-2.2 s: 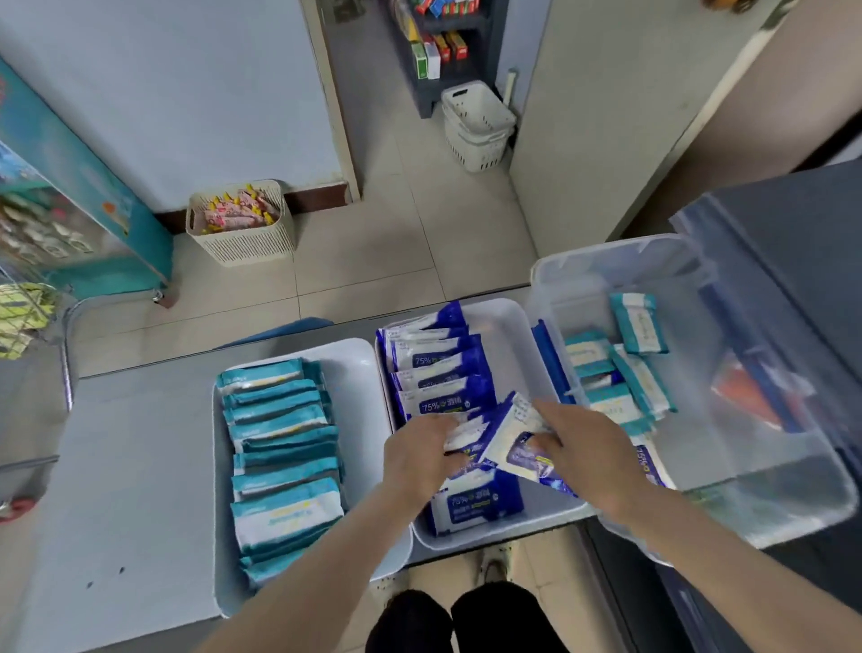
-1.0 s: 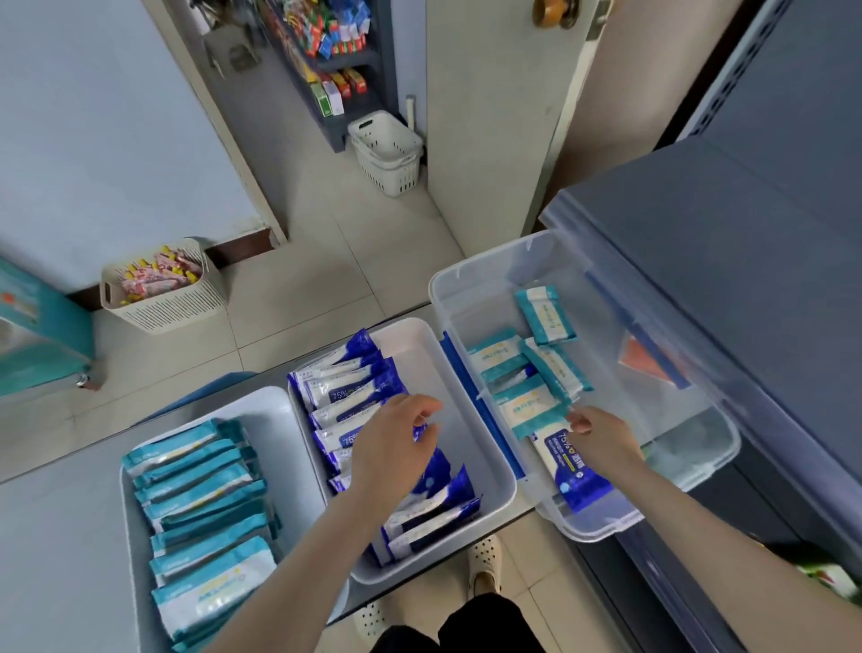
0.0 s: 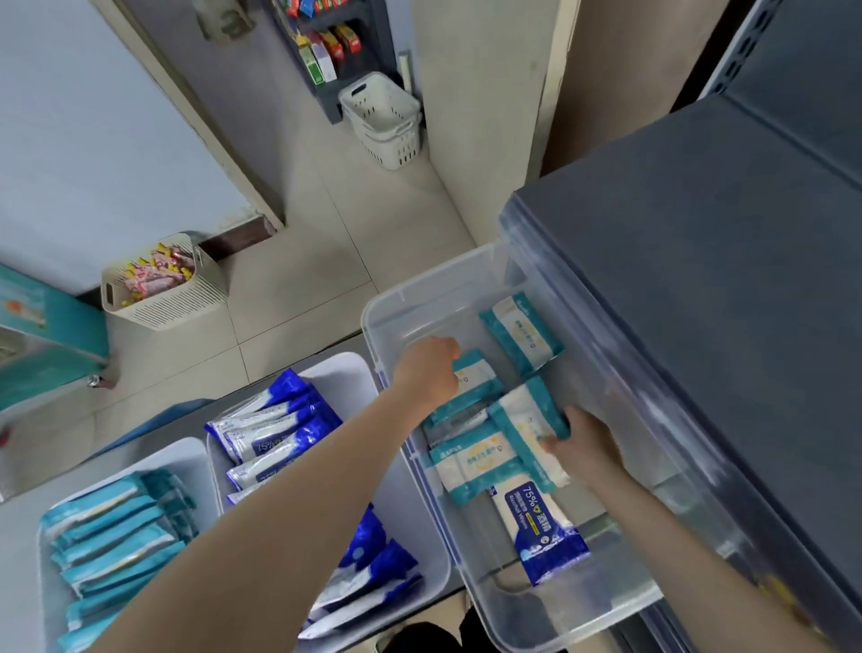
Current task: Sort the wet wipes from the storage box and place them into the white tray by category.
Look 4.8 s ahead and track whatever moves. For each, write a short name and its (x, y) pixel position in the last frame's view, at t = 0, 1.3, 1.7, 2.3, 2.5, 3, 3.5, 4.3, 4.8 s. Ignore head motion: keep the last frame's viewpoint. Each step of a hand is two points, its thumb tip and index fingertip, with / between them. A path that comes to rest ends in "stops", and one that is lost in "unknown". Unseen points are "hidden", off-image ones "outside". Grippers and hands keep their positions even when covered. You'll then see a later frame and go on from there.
light blue wipes packs: (533, 431) (511, 449) (520, 448) (534, 434) (513, 412) (352, 449) (224, 560) (119, 614) (76, 597)
light blue wipes pack: (521, 333) (536, 345) (523, 353) (499, 353) (468, 332) (256, 431) (135, 580) (119, 523) (96, 520)
left hand: (445, 372)/(451, 350) (509, 334)/(527, 320) (503, 341)/(517, 323) (484, 350)/(482, 339) (449, 336)/(435, 329) (230, 445)/(209, 426) (102, 609)/(88, 585) (84, 530)/(73, 479) outside
right hand: (537, 438)/(549, 422) (524, 451)/(518, 419) (536, 451)/(532, 417) (543, 439)/(549, 421) (519, 414)/(527, 396) (354, 455)/(348, 437) (220, 566)/(220, 543) (134, 620)/(132, 584) (98, 591)/(59, 557)

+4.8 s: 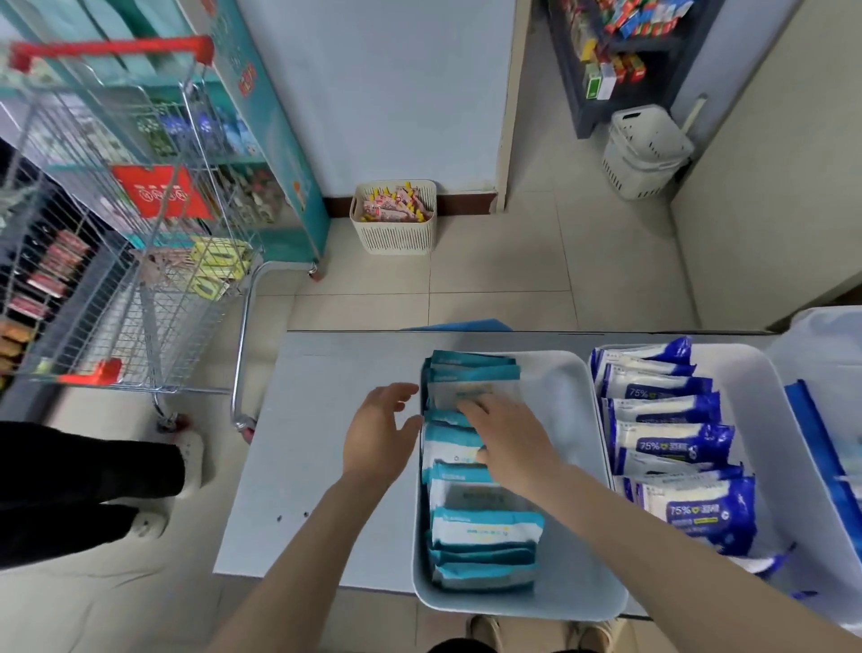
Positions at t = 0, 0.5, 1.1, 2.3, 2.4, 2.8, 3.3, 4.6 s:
pair of dark blue alcohol wipes packs: outside outside outside outside outside (812, 381) (692, 399) (415, 394)
light blue wipes pack: outside outside outside outside (861, 461) (816, 473) outside (469, 484)
left hand: (417, 414)/(415, 385) (599, 411)/(611, 383) outside outside outside (838, 375)/(811, 380) (715, 397)/(696, 401) (403, 396)/(393, 395)
right hand: (482, 443)/(460, 398) (682, 477)/(691, 425) outside outside outside (856, 488)/(835, 450) outside (494, 477)/(471, 450)

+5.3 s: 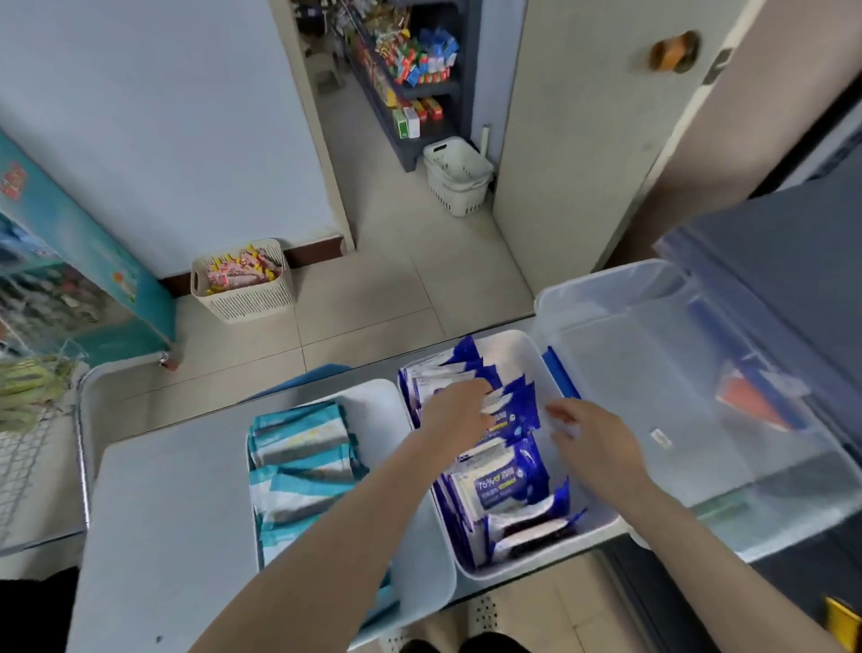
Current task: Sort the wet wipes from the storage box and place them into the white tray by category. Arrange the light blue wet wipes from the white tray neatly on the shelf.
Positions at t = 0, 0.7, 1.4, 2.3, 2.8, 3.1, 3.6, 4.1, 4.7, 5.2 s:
white tray for light blue wipes: (343, 498) (343, 498) (321, 517) (387, 402) (860, 437) outside hidden hidden hidden hidden
left hand: (480, 410)/(481, 386) (265, 492)/(251, 463) (214, 524)/(223, 525) (247, 358)/(247, 372) (621, 287)/(631, 299) outside unknown
right hand: (554, 428)/(544, 403) (423, 465)/(405, 436) (402, 519)/(396, 497) (506, 418)/(488, 405) outside unknown

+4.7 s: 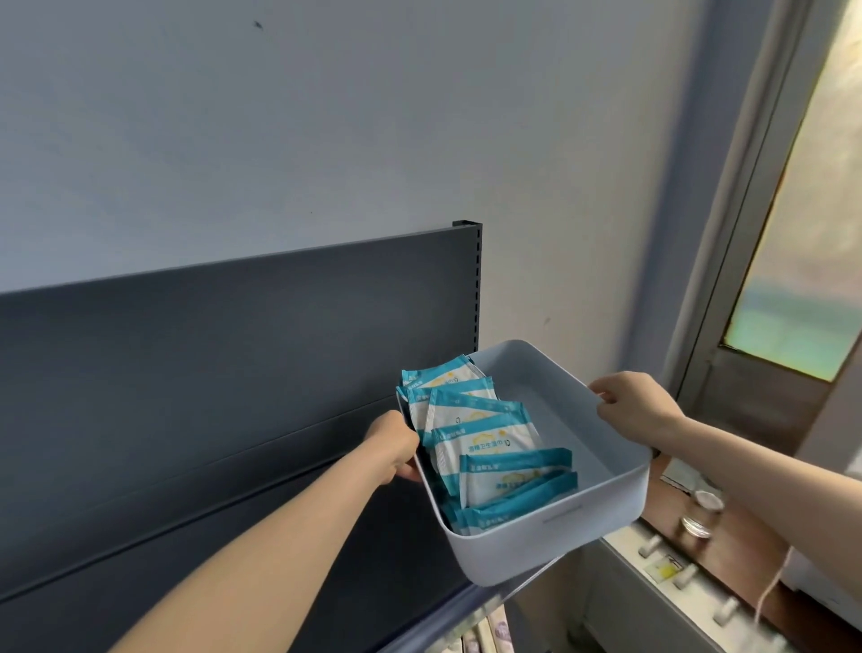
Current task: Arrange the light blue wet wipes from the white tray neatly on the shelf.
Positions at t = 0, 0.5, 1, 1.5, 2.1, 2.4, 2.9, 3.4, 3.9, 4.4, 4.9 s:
white tray for light blue wipes: (525, 455) (526, 435) stops
bunch of light blue wipes packs: hidden (477, 412) (477, 412) (477, 412) (482, 412) (476, 407) (471, 400) (350, 418) (254, 482) (318, 468) (377, 437)
bunch of light blue wipes packs: hidden (518, 467) (518, 467) (518, 467) (509, 470) (503, 464) (519, 452) (455, 407) (336, 487) (344, 490) (381, 464)
left hand: (412, 439)/(423, 436) (442, 429)/(456, 427) (454, 426)/(466, 428) (462, 427)/(455, 427) (491, 397)/(472, 382) (499, 414)/(472, 397) (464, 381)/(457, 375) (328, 407)/(328, 410) (220, 473)/(217, 475) (289, 456)/(286, 452) (355, 432)/(360, 423)
right hand: (609, 406)/(585, 397) (596, 394)/(574, 390) (587, 401)/(564, 397) (583, 404)/(566, 402) (535, 438)/(519, 434) (519, 438)/(499, 409) (534, 438)/(526, 413) (467, 393)/(446, 371) (339, 475)/(317, 453) (351, 479)/(330, 456) (398, 464)/(365, 439)

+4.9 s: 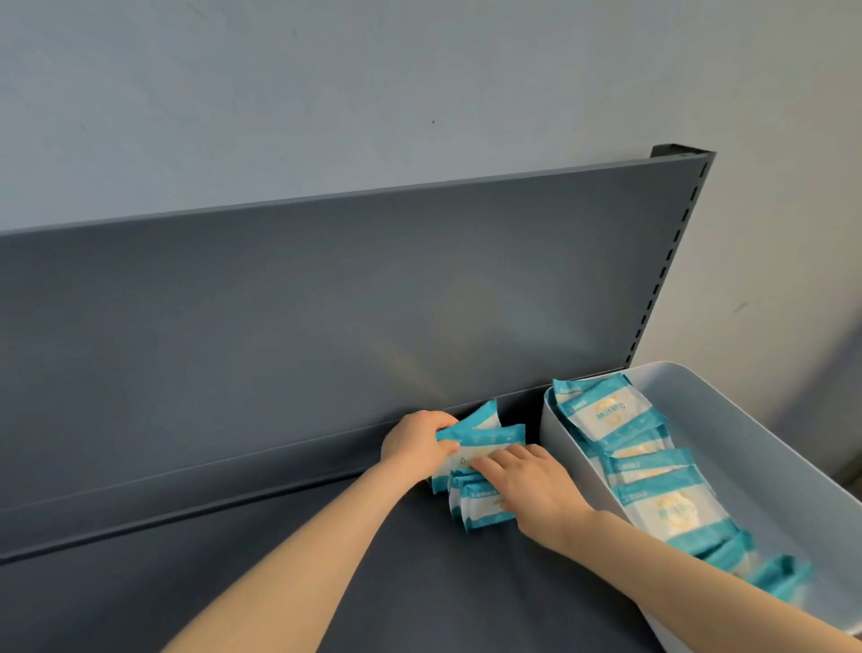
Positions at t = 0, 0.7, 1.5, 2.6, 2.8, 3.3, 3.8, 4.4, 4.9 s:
bunch of light blue wipes packs: (485, 498) (478, 480) (505, 490) (521, 472) stops
bunch of light blue wipes packs: hidden hidden hidden (665, 494) (653, 516) (730, 487) (726, 471) (554, 561) (530, 584)
light blue wipes packs: hidden hidden hidden (632, 443) (632, 443) (650, 465) (659, 401) (508, 501) (521, 493)
left hand: (453, 437)/(461, 423) (490, 495)/(455, 442) (476, 498)/(440, 434) (607, 414)/(614, 393) (639, 442)/(633, 414) (657, 478)/(634, 455) (651, 411)/(633, 391) (507, 511)/(512, 492) (508, 493)/(498, 448)
right hand: (506, 498)/(467, 455) (485, 477)/(471, 412) (527, 441)/(513, 396) (692, 490)/(683, 468) (694, 522)/(665, 484) (778, 484)/(758, 468) (765, 471)/(807, 469) (594, 569)/(562, 522) (552, 562)/(527, 539)

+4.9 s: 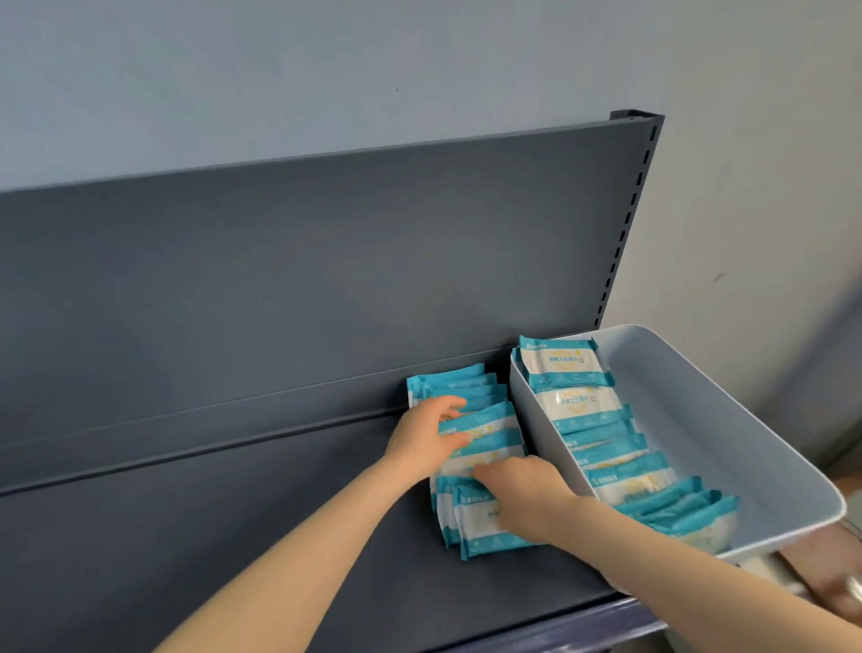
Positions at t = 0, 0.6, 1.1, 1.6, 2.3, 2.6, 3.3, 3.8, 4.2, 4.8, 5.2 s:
bunch of light blue wipes packs: (579, 403) (579, 403) (579, 403) (579, 403) (579, 403) (578, 406) (694, 387) (692, 396) (618, 401) (507, 544) (495, 497)
bunch of light blue wipes packs: (560, 361) (560, 361) (560, 361) (560, 361) (560, 361) (549, 363) (549, 386) (571, 369) (485, 335) (383, 467) (505, 556)
left hand: (467, 436)/(462, 398) (411, 424)/(412, 404) (452, 441)/(460, 419) (469, 508)/(458, 470) (484, 414)/(481, 379) (528, 362)/(538, 346) (580, 398)/(541, 352) (592, 375)/(570, 344) (487, 338)/(470, 325) (374, 474)/(376, 444) (511, 558)/(497, 510)
right hand: (501, 493)/(482, 476) (488, 502)/(469, 457) (492, 499)/(478, 464) (485, 504)/(469, 452) (573, 390)/(563, 376) (574, 413)/(557, 377) (665, 385)/(649, 359) (665, 392)/(642, 369) (587, 398)/(579, 364) (512, 516)/(484, 498) (492, 504)/(476, 475)

